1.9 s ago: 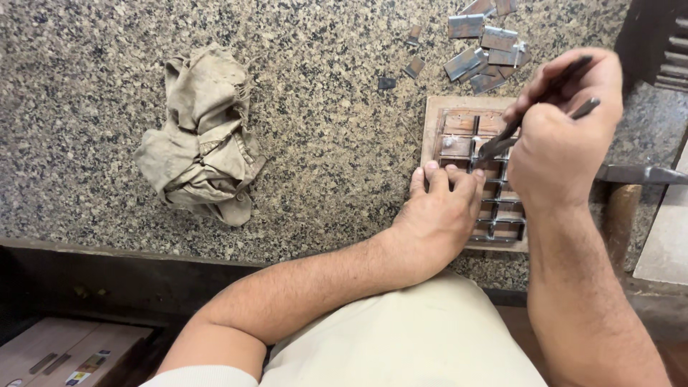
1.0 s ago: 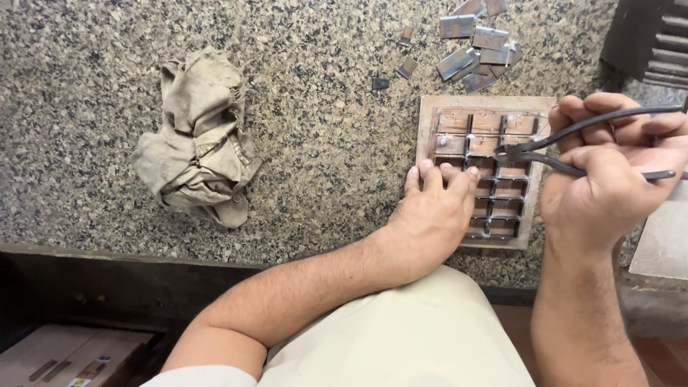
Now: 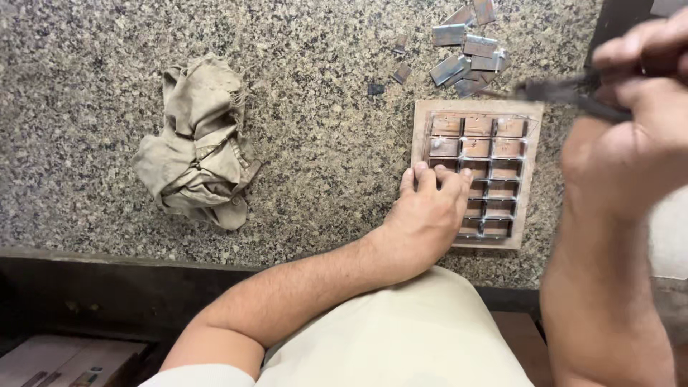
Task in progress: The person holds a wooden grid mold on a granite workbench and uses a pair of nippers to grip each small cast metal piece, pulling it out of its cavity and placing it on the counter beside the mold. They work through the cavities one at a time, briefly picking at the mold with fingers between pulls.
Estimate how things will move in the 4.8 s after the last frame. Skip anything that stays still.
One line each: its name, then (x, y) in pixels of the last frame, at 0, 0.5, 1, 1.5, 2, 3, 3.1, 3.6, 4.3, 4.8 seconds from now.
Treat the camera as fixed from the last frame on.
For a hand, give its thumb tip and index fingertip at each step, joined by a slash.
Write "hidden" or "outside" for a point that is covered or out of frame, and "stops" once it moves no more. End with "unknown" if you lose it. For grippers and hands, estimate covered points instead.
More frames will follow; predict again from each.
dark steel nippers: (581, 91) (573, 144) (551, 142) (551, 136) (550, 134) (578, 153) (579, 154) (571, 164) (608, 94) (571, 139)
small flat metal piece: (495, 94) (481, 88) stops
small flat metal piece: hidden hidden hidden hidden hidden (512, 156) (512, 156) (512, 160) (509, 44) (509, 44)
left hand: (441, 217)/(462, 168) (450, 218)/(495, 172) (455, 218)/(491, 168) (455, 218)/(493, 168) (457, 218)/(493, 168) (456, 216)/(494, 166) (456, 215)/(494, 166) (456, 221)/(494, 167) (452, 217)/(488, 166) (448, 217)/(475, 165)
right hand: (623, 96)/(665, 47) (603, 146)/(632, 117) (584, 140)/(620, 108) (583, 133)/(623, 98) (584, 130)/(611, 90) (620, 149)/(643, 105) (620, 152)/(650, 105) (611, 166)/(620, 162) (667, 101)/outside (594, 126)/(620, 111)

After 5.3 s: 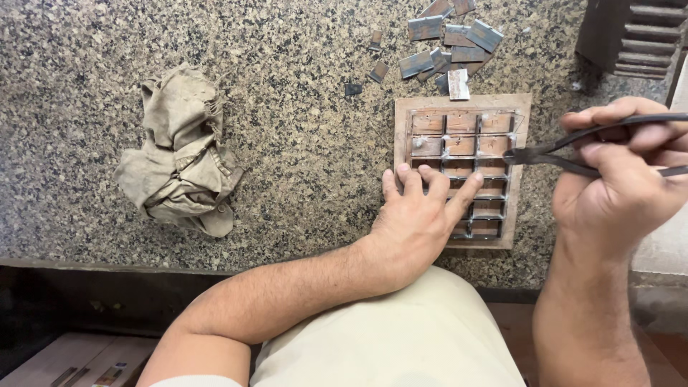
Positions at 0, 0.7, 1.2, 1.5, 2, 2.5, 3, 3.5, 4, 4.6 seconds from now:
dark steel nippers: (568, 153) (538, 158) (526, 169) (547, 149) (591, 108) (549, 172) (516, 147) (521, 182) (561, 165) (549, 171)
small flat metal piece: hidden (475, 154) (478, 157) (477, 126) (476, 66) (479, 47) stops
left hand: (432, 226)/(471, 175) (438, 228)/(481, 166) (441, 224)/(480, 166) (443, 221)/(481, 165) (428, 225)/(448, 173) (444, 234)/(463, 188) (445, 227)/(463, 191) stops
right hand: (597, 148)/(637, 134) (570, 156)/(613, 135) (542, 161)/(548, 148) (680, 199)/outside (626, 121)/outside (569, 175)/(606, 147) (531, 139)/(542, 117) (538, 173)/(552, 182) (585, 161)/(615, 140) (570, 166)/(586, 167)

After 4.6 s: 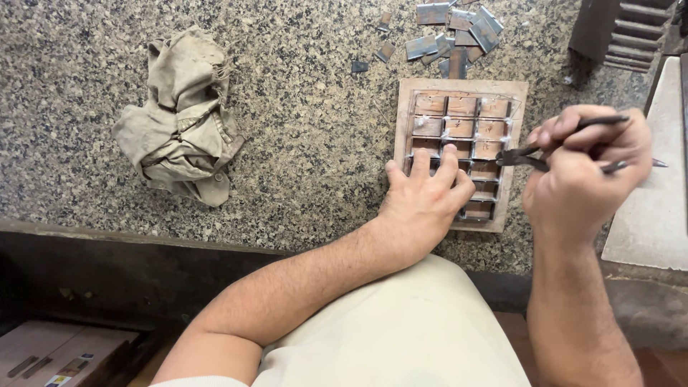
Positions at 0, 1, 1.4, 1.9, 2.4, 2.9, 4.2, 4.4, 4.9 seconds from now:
dark steel nippers: (544, 153) (611, 160) (599, 70) (548, 145) (510, 131) (502, 140) (514, 141) (512, 139) (551, 143)
small flat metal piece: (486, 161) hidden hidden (397, 8) stops
small flat metal piece: hidden hidden hidden hidden hidden (448, 143) (457, 142) (456, 139) (478, 91)
right hand: (564, 149)/(580, 147) (626, 172)/(635, 170) (643, 103)/(656, 83) (565, 132)/(580, 142) (535, 139)/(562, 108) (528, 148)/(565, 118) (542, 143)/(576, 135) (535, 140)/(560, 136) (560, 179)/(574, 184)

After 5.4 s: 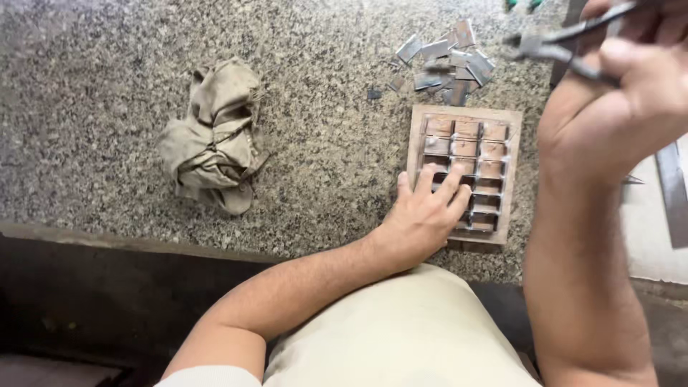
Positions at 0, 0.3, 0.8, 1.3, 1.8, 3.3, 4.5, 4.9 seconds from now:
dark steel nippers: (572, 47) (501, 137) (475, 155) (459, 154) (469, 156) (535, 74) (482, 144) (484, 174)
small flat metal piece: (505, 63) (523, 22) (523, 22) (523, 22) (523, 22) (523, 22) hidden hidden
small flat metal piece: hidden hidden (424, 158) (422, 158) (422, 157) (438, 59) (440, 68) (440, 68)
left hand: (441, 221)/(463, 185) (437, 232)/(451, 185) (442, 217)/(451, 185) (444, 228)/(456, 200) (444, 224)/(453, 193) (433, 237)/(445, 189) (436, 225)/(445, 198) (436, 230)/(446, 199)
right hand: (603, 81)/(651, 33) (522, 136)/(543, 104) (502, 150)/(528, 127) (476, 148)/(476, 137) (493, 157)/(512, 136) (577, 90)/(619, 30) (499, 133)/(505, 104) (505, 164)/(509, 158)

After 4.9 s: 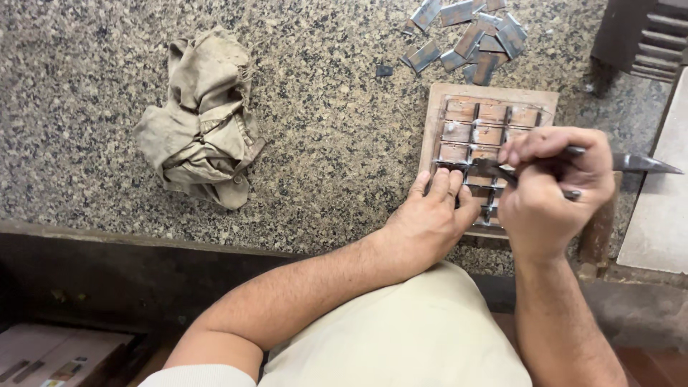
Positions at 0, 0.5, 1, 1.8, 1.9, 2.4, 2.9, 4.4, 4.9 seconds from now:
dark steel nippers: (514, 170) (646, 173) (545, 154) (536, 165) (541, 164) (517, 156) (654, 154) (478, 155) (522, 150)
left hand: (452, 224)/(464, 190) (451, 218)/(475, 178) (451, 213)/(457, 180) (456, 220)/(464, 175) (457, 220)/(465, 174) (457, 219)/(464, 175) (454, 218)/(467, 173) (454, 222)/(465, 181) (452, 222)/(466, 180)
right hand: (539, 159)/(548, 154) (678, 170)/outside (568, 152)/(607, 125) (552, 163)/(564, 151) (551, 162)/(577, 130) (543, 160)/(569, 118) (667, 174)/outside (496, 144)/(492, 130) (550, 148)/(580, 96)

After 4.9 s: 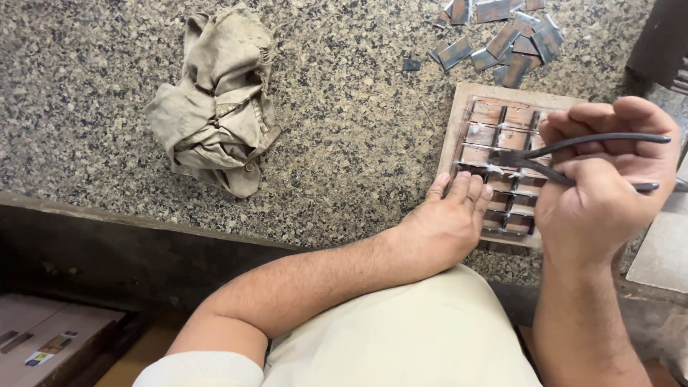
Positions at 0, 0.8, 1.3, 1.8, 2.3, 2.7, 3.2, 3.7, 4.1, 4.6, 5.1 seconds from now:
dark steel nippers: (550, 160) (536, 161) (555, 176) (601, 110) (517, 167) (512, 173) (504, 178) (512, 180) (657, 147) (609, 104) (578, 183)
small flat metal piece: hidden (474, 168) (475, 167) (456, 49) stops
small flat metal piece: hidden hidden hidden hidden (454, 167) (455, 167) (456, 168) (455, 172) (593, 128) (482, 55) (481, 42)
right hand: (581, 160)/(621, 108) (572, 158)/(610, 140) (583, 169)/(604, 174) (627, 132)/outside (547, 176)/(589, 145) (534, 173)/(566, 163) (522, 176)/(539, 172) (534, 182)/(569, 169) (687, 172)/outside (655, 122)/outside (612, 193)/(657, 166)

